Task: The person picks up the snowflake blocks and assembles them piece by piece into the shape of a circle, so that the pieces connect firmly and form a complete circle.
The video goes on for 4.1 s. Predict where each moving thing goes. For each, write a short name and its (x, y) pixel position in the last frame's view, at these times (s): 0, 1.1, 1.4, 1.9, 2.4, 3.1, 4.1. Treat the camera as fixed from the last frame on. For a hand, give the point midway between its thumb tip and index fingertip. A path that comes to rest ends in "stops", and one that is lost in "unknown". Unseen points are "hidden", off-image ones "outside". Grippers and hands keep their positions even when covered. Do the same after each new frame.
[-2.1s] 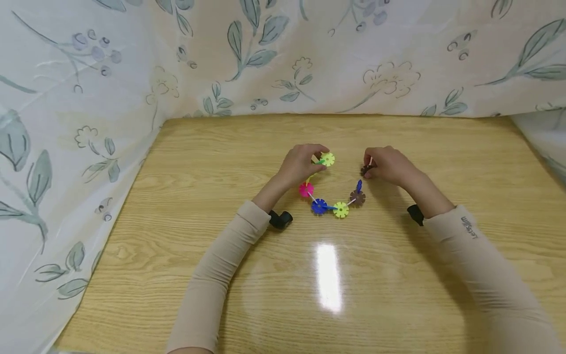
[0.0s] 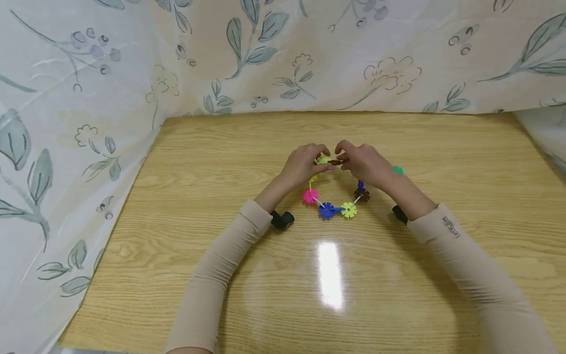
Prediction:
teal green snowflake block: (397, 171) (354, 158) (345, 158) (343, 161) (335, 157) (328, 160) (331, 162)
right hand: (345, 158) (356, 154) (346, 154) (342, 156) (356, 153) (349, 166) (344, 168)

